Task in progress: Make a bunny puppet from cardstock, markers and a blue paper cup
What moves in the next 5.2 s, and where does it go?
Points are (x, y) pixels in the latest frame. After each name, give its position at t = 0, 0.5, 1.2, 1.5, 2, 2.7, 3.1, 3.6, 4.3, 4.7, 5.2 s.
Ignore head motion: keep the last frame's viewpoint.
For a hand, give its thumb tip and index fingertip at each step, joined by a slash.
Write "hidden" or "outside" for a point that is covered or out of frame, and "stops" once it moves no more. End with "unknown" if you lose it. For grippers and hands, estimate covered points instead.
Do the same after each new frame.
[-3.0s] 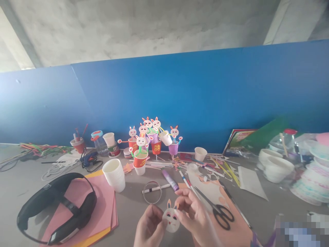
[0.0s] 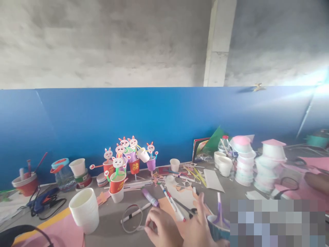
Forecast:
white paper bunny face: hidden hidden (169, 197) (165, 231) (163, 234) (159, 208) (153, 201) (154, 203) stops
blue paper cup with purple straws: hidden (203, 224) (147, 237) (144, 243) outside (150, 239) (153, 237) (156, 245) stops

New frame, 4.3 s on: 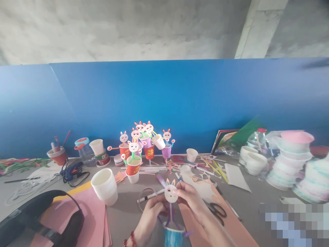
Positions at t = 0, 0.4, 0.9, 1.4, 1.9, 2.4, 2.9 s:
left hand: (167, 208)/(176, 203) (165, 198)/(174, 201) (167, 199)/(174, 202) (168, 199)/(174, 202) (169, 200)/(175, 202) (174, 199)/(176, 201) (172, 198)/(175, 203)

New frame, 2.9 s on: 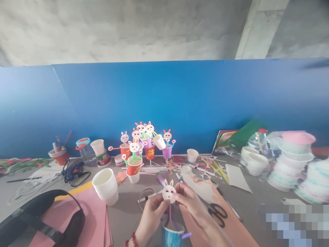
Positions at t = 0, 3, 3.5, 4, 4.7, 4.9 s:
white paper bunny face: (169, 194) hidden hidden (178, 244) (173, 200) (174, 202)
blue paper cup with purple straws: (173, 235) (170, 213) (169, 209) (176, 225) (174, 236) (174, 237)
left hand: (173, 198)/(175, 203) (177, 234)/(185, 246) (175, 236)/(186, 246) (177, 232)/(182, 239) (174, 209)/(174, 210) (171, 207)/(172, 208)

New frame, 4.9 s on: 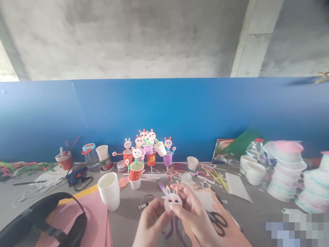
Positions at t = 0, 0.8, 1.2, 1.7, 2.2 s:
white paper bunny face: (173, 203) (172, 210) (172, 211) (172, 209) (170, 208)
blue paper cup with purple straws: (174, 235) (173, 242) (173, 242) (175, 242) (172, 240)
left hand: (171, 207)/(172, 210) (166, 203)/(166, 211) (167, 203)/(166, 209) (165, 206)/(165, 209) (170, 214)/(165, 198)
right hand: (173, 202)/(172, 190) (174, 212)/(171, 196) (173, 212)/(171, 196) (173, 212)/(170, 195) (176, 199)/(173, 195)

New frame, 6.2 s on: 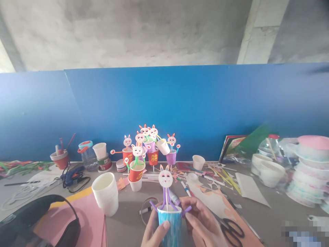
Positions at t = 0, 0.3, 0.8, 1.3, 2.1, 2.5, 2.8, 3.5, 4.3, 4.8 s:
white paper bunny face: (166, 178) (165, 178) (167, 177) (201, 201) (198, 200) (198, 199) (199, 203) (197, 202) (191, 196) (194, 201)
blue paper cup with purple straws: (170, 225) (168, 224) (170, 221) outside (187, 246) (187, 246) outside (184, 246) (187, 246) outside
left hand: (164, 218)/(167, 204) (164, 212)/(161, 200) (165, 215)/(159, 200) outside/(191, 219) outside/(187, 223) outside/(190, 223) outside/(192, 225) outside/(183, 217) outside/(184, 219) outside/(189, 226)
right hand: (188, 209)/(183, 207) (200, 196)/(199, 209) (195, 201)/(201, 216) (197, 207)/(192, 198) (193, 206)/(192, 210) (193, 205)/(194, 210) (191, 205)/(194, 209) (188, 215)/(187, 216) (193, 205)/(189, 213) (190, 207)/(188, 209)

